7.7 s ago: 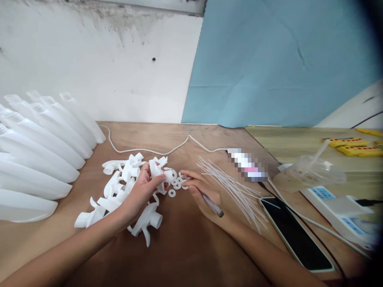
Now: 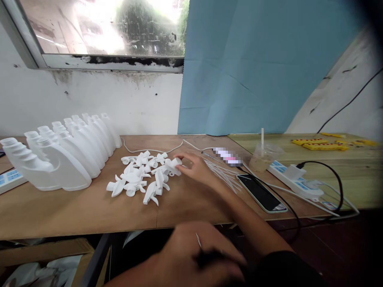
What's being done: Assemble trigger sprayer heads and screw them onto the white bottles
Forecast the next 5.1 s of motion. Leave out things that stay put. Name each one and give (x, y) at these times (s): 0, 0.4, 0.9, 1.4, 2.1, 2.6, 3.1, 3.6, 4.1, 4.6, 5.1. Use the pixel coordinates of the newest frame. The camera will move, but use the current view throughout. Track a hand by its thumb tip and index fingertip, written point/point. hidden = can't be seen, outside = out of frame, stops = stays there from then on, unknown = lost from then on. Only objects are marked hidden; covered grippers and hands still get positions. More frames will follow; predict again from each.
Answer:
white trigger sprayer head: (174, 165) (175, 182) (176, 189) (175, 191) (176, 193) (176, 193) (181, 192) stops
thin translucent dip tube: hidden hidden hidden hidden hidden hidden hidden (217, 170) (234, 126) (197, 150) (187, 155)
right hand: (177, 166)/(174, 158) (177, 184)/(172, 174) (172, 165)/(172, 165) (181, 184)/(174, 183) (175, 198)/(173, 189) (175, 197)/(173, 189) (188, 175)/(186, 171) (211, 164)/(210, 166) (233, 126)/(234, 120) (185, 168)/(184, 171) (178, 173)/(181, 178)

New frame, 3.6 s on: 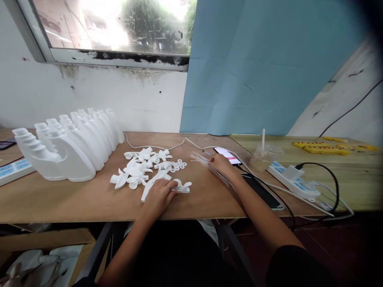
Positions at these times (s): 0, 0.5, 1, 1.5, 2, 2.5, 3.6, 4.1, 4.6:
white trigger sprayer head: (181, 187) (181, 186) (179, 186) (180, 186) (180, 186) (180, 186) (178, 183) (198, 143) (205, 149)
thin translucent dip tube: (217, 168) (235, 126) (199, 147) (188, 152) (189, 151) (183, 152) (176, 157) (186, 135) (188, 140)
left hand: (177, 191)/(177, 186) (176, 190)/(177, 184) (177, 191)/(178, 183) (177, 191)/(180, 181) (177, 191)/(180, 180) (177, 191)/(179, 179) (176, 187)/(177, 179) (127, 144)/(119, 131) (47, 158)/(21, 162)
right hand: (211, 163)/(210, 165) (234, 125)/(235, 119) (186, 163)/(185, 167) (180, 169)/(182, 174) (180, 169)/(183, 174) (177, 177)/(178, 179) (182, 185)/(180, 175) (203, 146)/(203, 145) (208, 149)/(207, 148)

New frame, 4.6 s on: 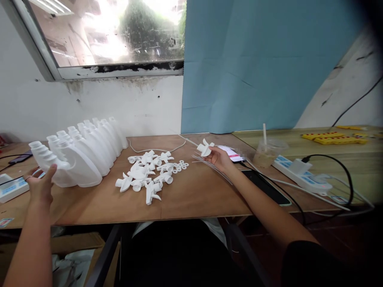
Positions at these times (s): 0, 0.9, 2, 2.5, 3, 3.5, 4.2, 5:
white trigger sprayer head: (205, 148) (208, 147) (220, 146) (216, 142) (202, 126) (203, 136) (199, 147) (198, 147)
thin translucent dip tube: (189, 141) (191, 141) (199, 144) (194, 142) hidden hidden hidden hidden
white plastic bottle: (55, 168) hidden (145, 151) (153, 149) (165, 161) (169, 156) stops
right hand: (209, 148)/(208, 147) (212, 146)/(210, 146) (223, 142)/(225, 144) (220, 139)/(221, 139) (205, 129)/(200, 128) (194, 143)/(196, 138) (194, 149)/(194, 149) (192, 146)/(195, 146)

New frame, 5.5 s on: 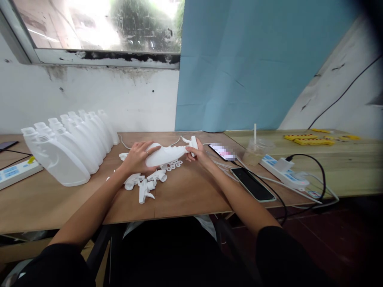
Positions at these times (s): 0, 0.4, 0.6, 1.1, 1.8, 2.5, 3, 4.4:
white trigger sprayer head: (192, 144) (192, 143) (194, 134) (198, 141) (204, 128) (178, 104) (173, 108) (175, 107)
white plastic bottle: (163, 155) (164, 155) (165, 150) (167, 154) (171, 151) (173, 126) stops
left hand: (157, 166)/(160, 147) (157, 165)/(161, 148) (158, 162)/(159, 143) (161, 167)/(162, 147) (161, 157)/(161, 142) (169, 135)/(166, 134) (174, 138)/(168, 133) (166, 183)/(168, 177)
right hand: (186, 148)/(190, 143) (186, 145)/(189, 142) (188, 149)/(185, 141) (187, 149)/(185, 140) (195, 139)/(191, 133) (195, 141)/(198, 127) (192, 144)/(192, 130) (175, 167)/(170, 165)

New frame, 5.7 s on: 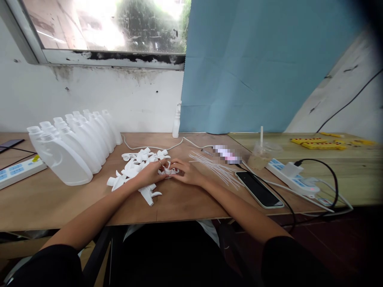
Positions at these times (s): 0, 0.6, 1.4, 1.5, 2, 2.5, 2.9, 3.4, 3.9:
thin translucent dip tube: hidden hidden hidden hidden (216, 153) (232, 128) (183, 139) (179, 141) (168, 148)
right hand: (172, 175)/(168, 171) (170, 176)/(169, 171) (180, 158)/(177, 153) (189, 155)/(187, 150) (205, 143)/(202, 140) (213, 135)/(211, 135) (171, 165)/(174, 168) (169, 167)/(174, 169) (169, 170)/(173, 172)

